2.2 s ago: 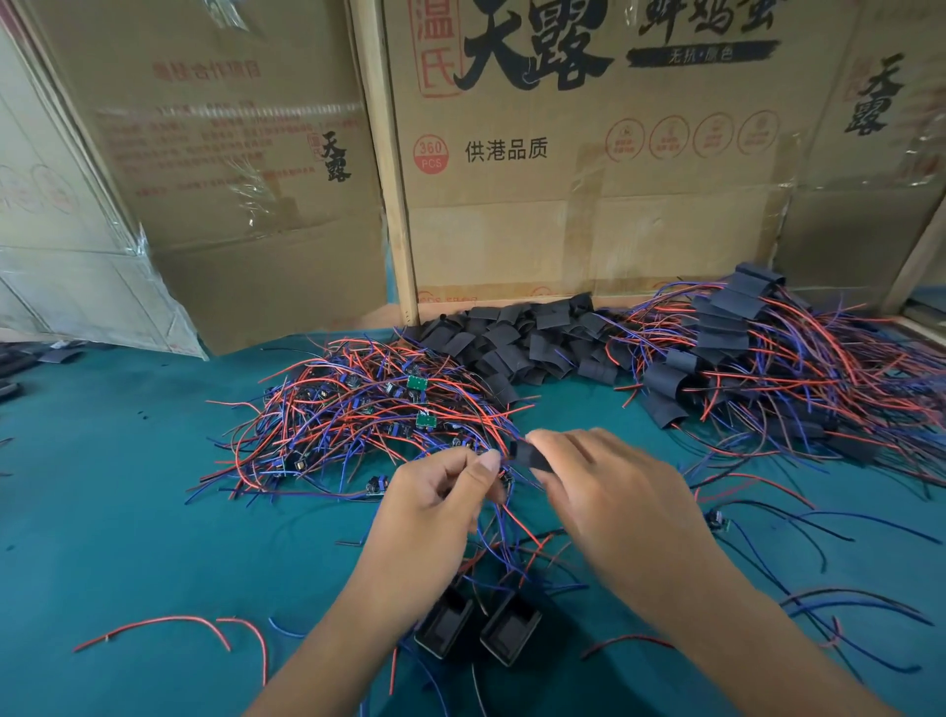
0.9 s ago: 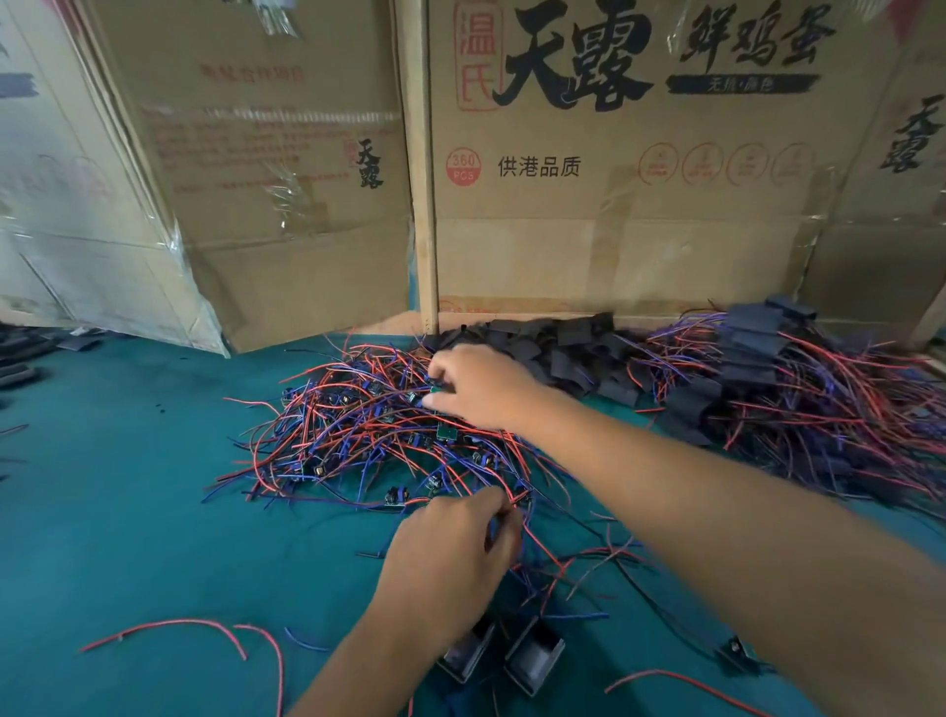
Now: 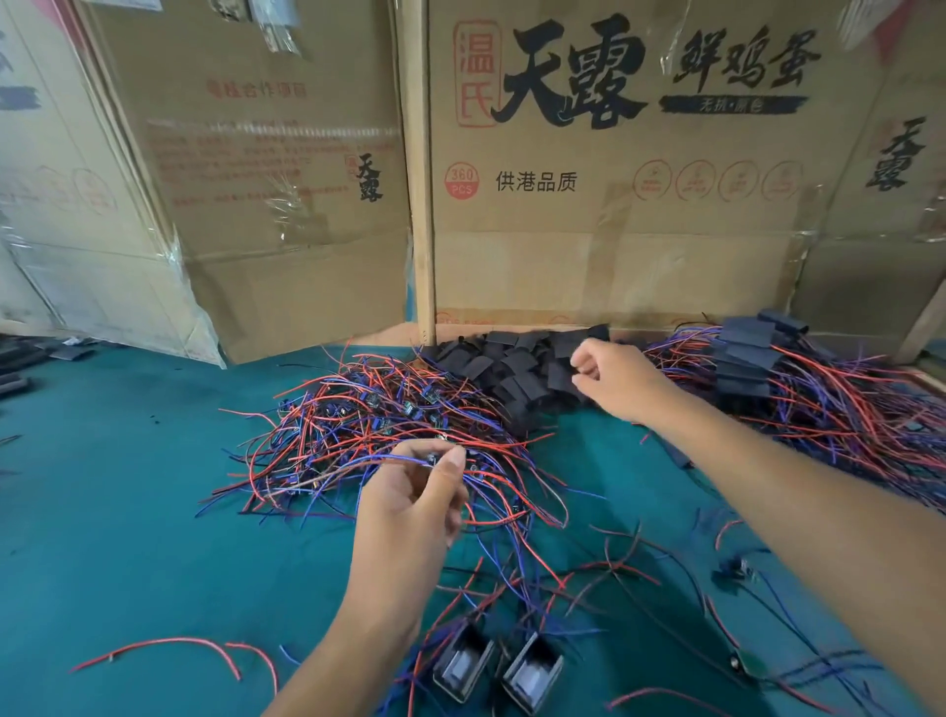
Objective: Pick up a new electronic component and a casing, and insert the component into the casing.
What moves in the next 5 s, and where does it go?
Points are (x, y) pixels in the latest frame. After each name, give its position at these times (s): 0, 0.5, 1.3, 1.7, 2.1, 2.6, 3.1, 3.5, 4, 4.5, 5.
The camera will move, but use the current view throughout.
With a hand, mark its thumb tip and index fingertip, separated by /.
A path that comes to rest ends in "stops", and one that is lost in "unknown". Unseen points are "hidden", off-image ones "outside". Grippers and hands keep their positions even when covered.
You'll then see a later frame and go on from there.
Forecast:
small circuit board with wires: (439, 455) (437, 442) (455, 440) (541, 501) (571, 520) (402, 433) (404, 441) (407, 441) (414, 437) (415, 438) (429, 446)
black sleeve casing: hidden (581, 381) (567, 347) (569, 403) (571, 467) (574, 564) (547, 622) (563, 604) (571, 597) (571, 595) (569, 603)
left hand: (452, 454)/(458, 463) (460, 443)/(483, 445) (440, 436)/(476, 432) (521, 474)/(555, 481) (541, 488)/(569, 489) (369, 403)/(412, 389) (366, 401)/(413, 389) (372, 408)/(413, 399) (376, 414)/(417, 392) (377, 412)/(422, 397) (389, 417)/(422, 410)
right hand: (577, 379)/(578, 366) (566, 397)/(581, 372) (550, 366)/(569, 322) (563, 559)/(536, 478) (561, 564)/(531, 508) (584, 580)/(545, 542) (562, 637)/(499, 595) (576, 625)/(512, 575) (586, 616)/(516, 567) (583, 611)/(514, 562) (585, 623)/(514, 575)

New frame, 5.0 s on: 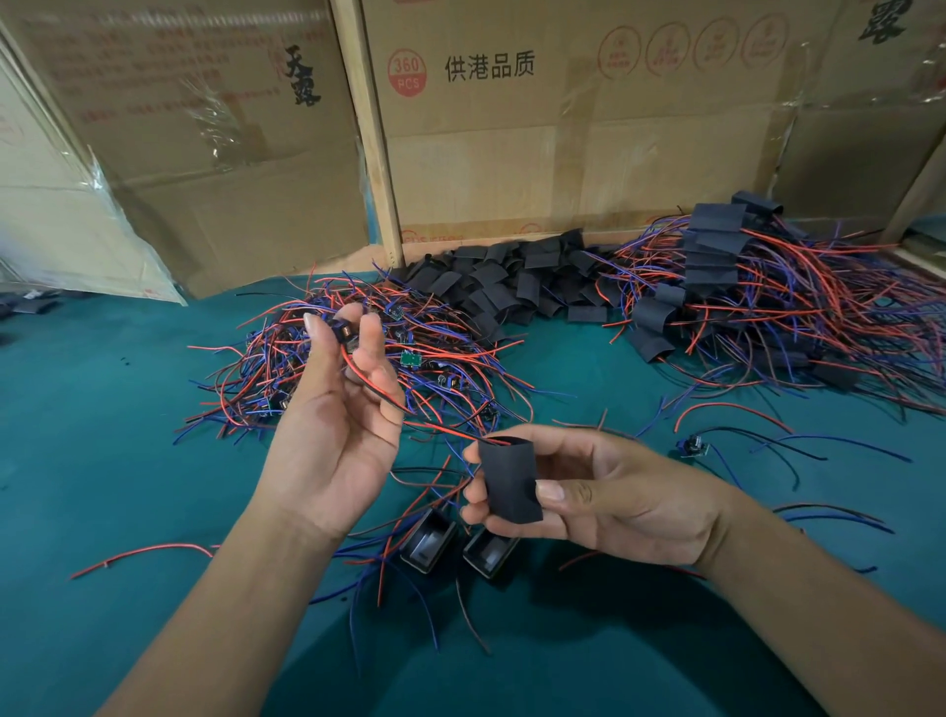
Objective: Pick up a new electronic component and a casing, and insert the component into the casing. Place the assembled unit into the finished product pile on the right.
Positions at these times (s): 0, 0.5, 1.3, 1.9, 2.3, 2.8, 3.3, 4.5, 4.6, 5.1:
small circuit board with wires: (341, 331) (386, 344) (475, 381) (486, 387) (488, 385) (483, 389) hidden hidden hidden hidden
black sleeve casing: (511, 479) (492, 448) (523, 403) (525, 400) (528, 398) (522, 394) (521, 396) (513, 426) (514, 418) (727, 134)
left hand: (321, 319)/(358, 311) (381, 327)/(424, 328) (464, 373)/(507, 359) (469, 371)/(514, 363) (471, 374)/(513, 361) (474, 375)/(501, 384) (485, 386)/(514, 388) (506, 430)/(475, 435) (510, 425)/(482, 431) (397, 368)/(383, 337)
right hand: (523, 493)/(462, 462) (494, 482)/(476, 445) (515, 427)/(513, 372) (520, 421)/(520, 371) (524, 419)/(523, 369) (528, 409)/(529, 361) (530, 412)/(525, 362) (514, 445)/(509, 399) (523, 427)/(518, 394) (734, 148)/(747, 136)

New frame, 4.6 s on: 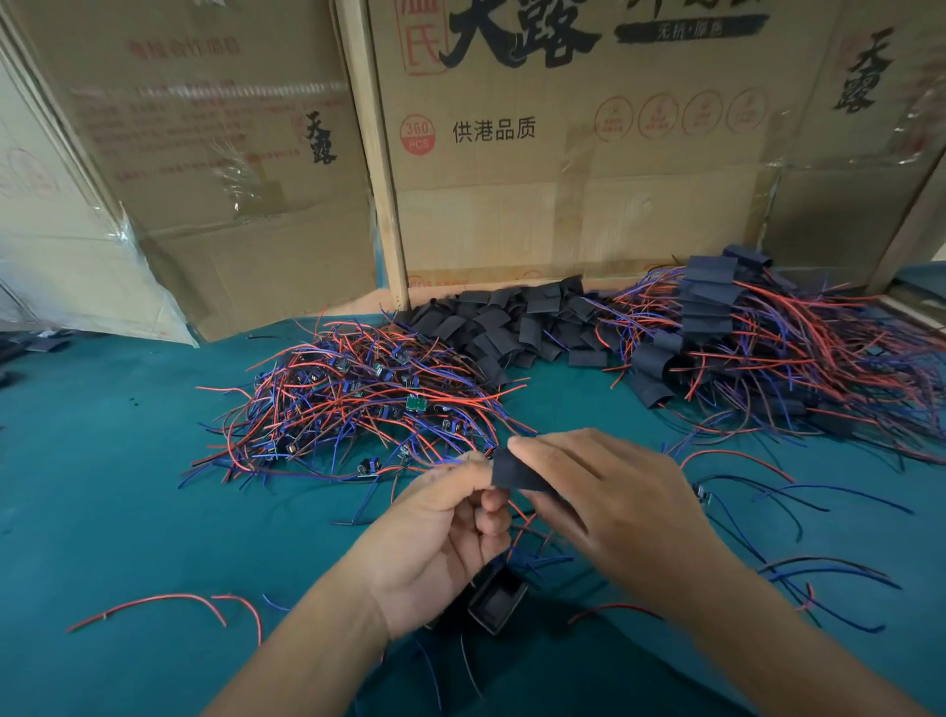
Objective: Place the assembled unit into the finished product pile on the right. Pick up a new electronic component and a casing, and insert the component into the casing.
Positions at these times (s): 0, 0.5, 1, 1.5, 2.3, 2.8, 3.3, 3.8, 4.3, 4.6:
black sleeve casing: (520, 470) (716, 196) (709, 271) stops
small circuit board with wires: hidden hidden hidden (352, 437) (329, 402) (378, 397) (381, 405) (346, 380) (359, 394) (366, 397)
black sleeve casing: hidden hidden hidden hidden hidden hidden (544, 323) (571, 498) (554, 521) (564, 510)
left hand: (517, 477)/(489, 481) (405, 415)/(392, 384) (350, 418)/(352, 410) (362, 434)/(372, 436) (345, 384)/(357, 375) (370, 399)/(382, 393) (369, 387)/(367, 404) (369, 366)/(345, 384) (392, 375)/(357, 378) (398, 377)/(363, 386)
right hand: (529, 478)/(524, 443) (724, 207)/(736, 197) (417, 393)/(426, 391) (445, 396)/(456, 395) (478, 375)/(477, 385) (513, 328)/(550, 338) (526, 341)/(535, 324) (544, 525)/(555, 493) (510, 547)/(545, 528) (524, 529)/(556, 520)

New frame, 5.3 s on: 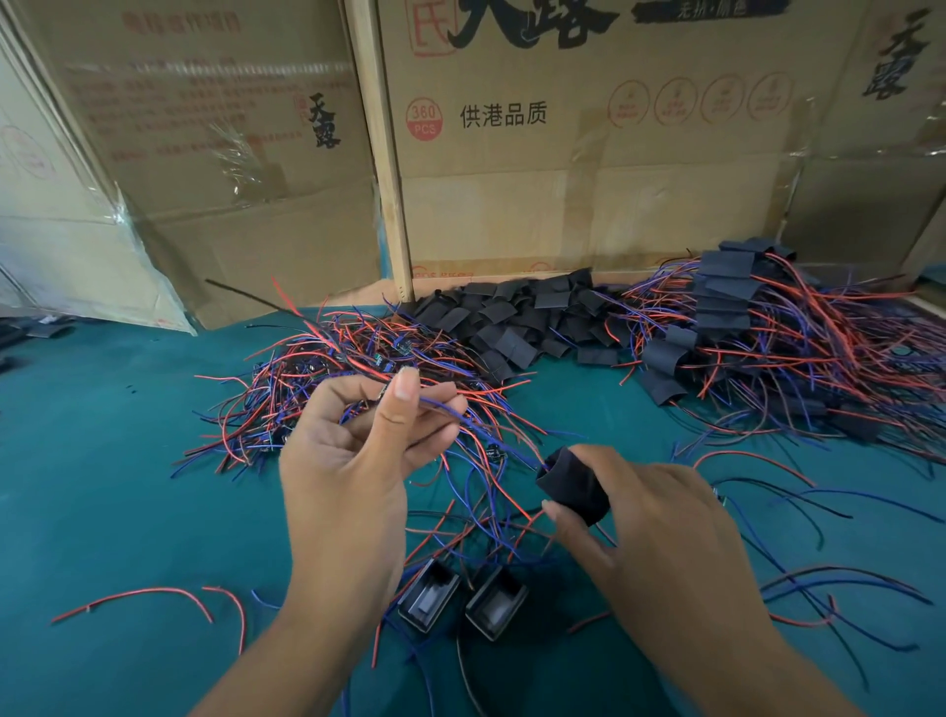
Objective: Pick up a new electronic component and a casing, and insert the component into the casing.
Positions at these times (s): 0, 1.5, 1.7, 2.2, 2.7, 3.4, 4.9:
small circuit board with wires: (390, 392) (526, 468) (530, 471) hidden hidden hidden hidden
black sleeve casing: (573, 485) (561, 484) (560, 483) (568, 482) (566, 490) (558, 483) (600, 428)
left hand: (400, 373)/(389, 396) (518, 451)/(507, 478) (524, 451)/(518, 481) (545, 484)/(536, 484) (549, 481)/(542, 491) (528, 461)/(527, 478) (582, 512)/(551, 411)
right hand: (557, 508)/(581, 474) (551, 522)/(558, 457) (544, 519)/(557, 457) (555, 527)/(560, 458) (543, 514)/(541, 451) (585, 489)/(598, 505) (602, 420)/(620, 442)

